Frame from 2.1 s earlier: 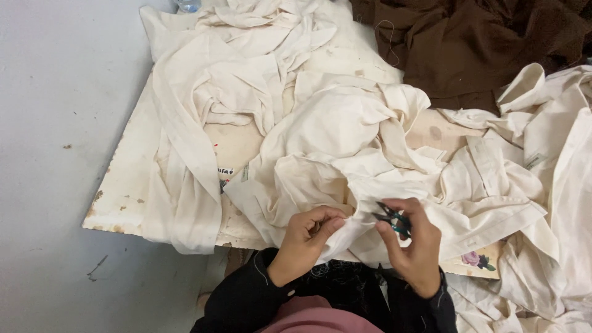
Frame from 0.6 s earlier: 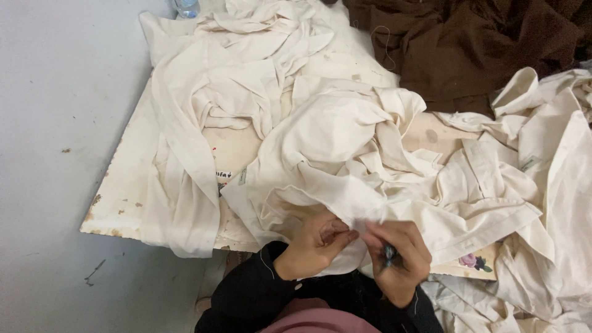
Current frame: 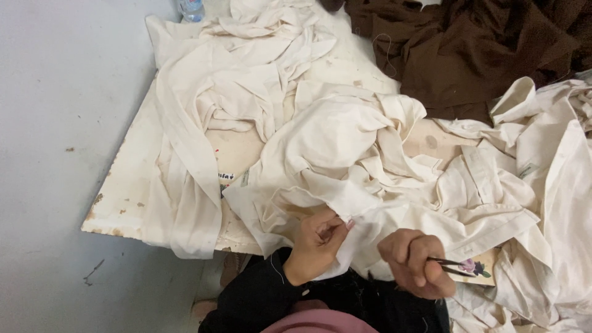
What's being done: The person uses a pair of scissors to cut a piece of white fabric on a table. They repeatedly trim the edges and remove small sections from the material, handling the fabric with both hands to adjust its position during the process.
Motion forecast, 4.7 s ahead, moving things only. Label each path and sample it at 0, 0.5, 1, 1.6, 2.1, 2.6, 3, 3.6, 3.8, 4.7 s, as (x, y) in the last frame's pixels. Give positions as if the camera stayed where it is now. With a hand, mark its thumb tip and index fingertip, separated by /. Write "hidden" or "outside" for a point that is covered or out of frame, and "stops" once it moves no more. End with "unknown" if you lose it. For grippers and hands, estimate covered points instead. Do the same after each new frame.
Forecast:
black and teal thread snips: (444, 265) (376, 234) (380, 232) (380, 227) (374, 225) (371, 225) (374, 237) (404, 234) (404, 235) (406, 244)
left hand: (353, 225)/(347, 239) (342, 230)/(347, 237) (356, 237)/(334, 241) (352, 237)/(336, 239) (351, 237)/(337, 235) (353, 240)/(344, 232) (355, 254)/(368, 225) (331, 186)/(347, 191) (354, 213)/(362, 216) (369, 245)/(368, 235)
right hand: (412, 261)/(407, 270) (365, 231)/(376, 221) (370, 228)/(384, 222) (369, 226)/(377, 221) (365, 227)/(373, 220) (366, 225)/(373, 220) (358, 233)/(370, 213) (385, 223)/(377, 233) (384, 222)/(370, 233) (382, 240)/(373, 245)

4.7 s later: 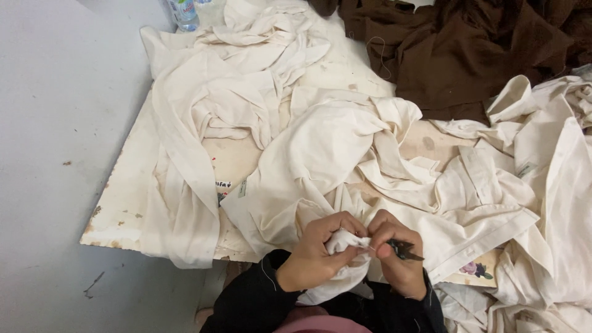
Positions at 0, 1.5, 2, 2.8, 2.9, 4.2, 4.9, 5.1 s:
black and teal thread snips: (402, 250) (381, 242) (411, 239) (393, 250) (382, 253) (391, 232) (400, 230) (393, 243)
left hand: (365, 251)/(364, 241) (353, 238)/(342, 227) (343, 228)/(337, 228) (345, 228)/(353, 224) (346, 227)/(352, 223) (342, 222)/(328, 218) (342, 225)/(333, 213) (348, 225)/(337, 213)
right hand: (378, 246)/(370, 251) (373, 230)/(367, 219) (397, 246)/(387, 237) (374, 247)/(389, 235) (366, 252)/(385, 238) (372, 224)/(371, 223) (385, 234)/(389, 203) (375, 242)/(379, 228)

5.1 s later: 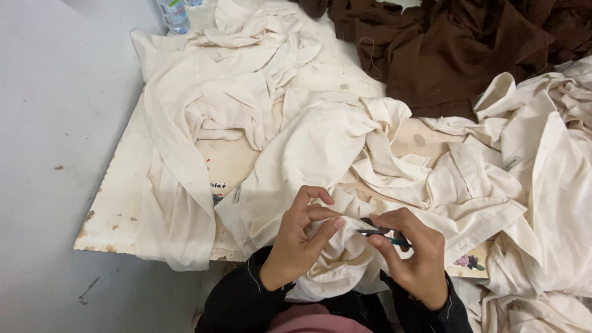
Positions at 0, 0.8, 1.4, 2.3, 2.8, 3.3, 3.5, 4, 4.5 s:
black and teal thread snips: (387, 235) (395, 237) (416, 243) (439, 224) (390, 223) (445, 226) (465, 197) (475, 264) (418, 202)
cream white shirt: (320, 180) (324, 176) (325, 177) (329, 188) (331, 186) (341, 187) (335, 188) (335, 162) (318, 172)
left hand: (342, 219)/(332, 208) (328, 208)/(317, 200) (319, 201)/(309, 197) (346, 239)/(327, 227) (272, 176)/(270, 185) (264, 148)/(266, 154) (261, 107)/(274, 116) (236, 195)/(249, 180) (253, 201)/(253, 206)
right hand: (369, 234)/(373, 221) (377, 233)/(379, 226) (397, 227)/(389, 241) (420, 205)/(423, 190) (382, 221)/(391, 195) (421, 227)/(423, 216) (451, 198)/(462, 183) (452, 256)/(451, 242) (407, 199)/(418, 183)

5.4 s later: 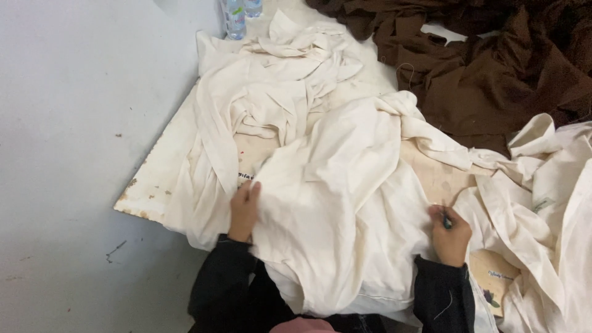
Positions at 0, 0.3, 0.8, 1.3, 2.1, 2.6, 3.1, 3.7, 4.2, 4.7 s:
black and teal thread snips: (445, 218) (570, 247) (585, 257) (403, 171) (403, 168) (402, 165) (404, 166) (416, 170) (416, 171) (384, 217)
cream white shirt: (342, 194) (369, 217) (372, 146) (346, 176) (333, 161) (333, 160) (338, 160) (341, 166) (350, 174) (364, 192)
left hand: (257, 189)/(257, 183) (218, 175)/(230, 160) (217, 162)/(226, 145) (300, 179)/(296, 167) (253, 139)/(253, 143) (230, 141)/(236, 146) (254, 135)/(230, 123) (302, 120)/(295, 123) (352, 234)/(349, 232) (351, 246)/(346, 245)
right hand: (435, 207)/(436, 206) (527, 236)/(515, 240) outside (398, 170)/(397, 149) (397, 167)/(400, 157) (397, 167)/(399, 157) (400, 168)/(401, 156) (408, 166)/(413, 157) (411, 163)/(411, 155) (362, 211)/(363, 198)

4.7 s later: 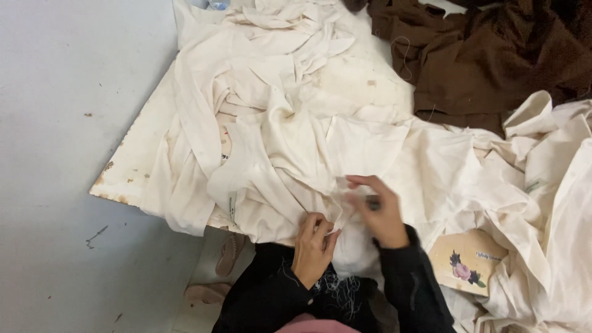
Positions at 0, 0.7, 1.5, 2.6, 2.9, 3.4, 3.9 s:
black and teal thread snips: (372, 202) (404, 199) (372, 231) (361, 220) (382, 216) (358, 232) (366, 221)
cream white shirt: (352, 176) (353, 161) (346, 159) (352, 159) stops
left hand: (338, 231)/(333, 230) (313, 204)/(315, 222) (325, 211)/(326, 215) (343, 211)/(345, 206) (346, 219)/(347, 217) (337, 181)/(322, 205) (340, 193)/(341, 203)
right hand: (349, 195)/(350, 181) (377, 182)/(386, 176) (351, 208)/(356, 206) (351, 217)/(357, 209) (357, 214)/(372, 192) (347, 222)/(358, 210) (361, 224)/(350, 207)

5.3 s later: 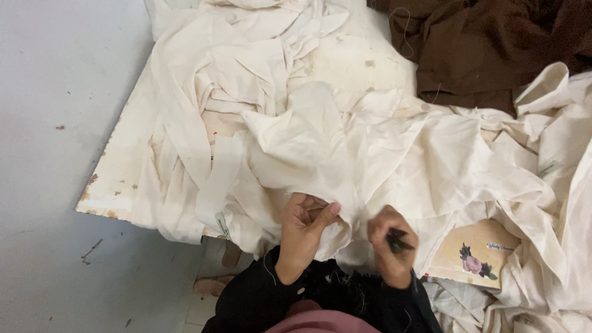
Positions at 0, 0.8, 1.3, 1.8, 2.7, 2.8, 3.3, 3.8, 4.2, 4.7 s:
black and teal thread snips: (398, 240) (371, 222) (369, 228) (379, 232) (399, 230) (384, 223) (408, 218) (389, 227) (393, 228) (408, 201)
cream white shirt: (356, 166) (356, 169) (356, 171) (356, 171) (363, 170) stops
left hand: (338, 205)/(329, 204) (339, 206)/(329, 203) (333, 207)/(322, 199) (334, 207)/(322, 199) (342, 181)/(330, 202) (348, 184)/(333, 205) (355, 184)/(335, 206) (358, 187)/(342, 210) (359, 186)/(338, 209) (359, 229)/(360, 219)
right hand: (368, 228)/(369, 233) (355, 222)/(355, 219) (354, 227)/(360, 212) (357, 232)/(370, 216) (373, 216)/(377, 195) (357, 216)/(361, 195) (400, 218)/(400, 203) (374, 224)/(377, 215) (379, 220)/(383, 214) (385, 194)/(387, 197)

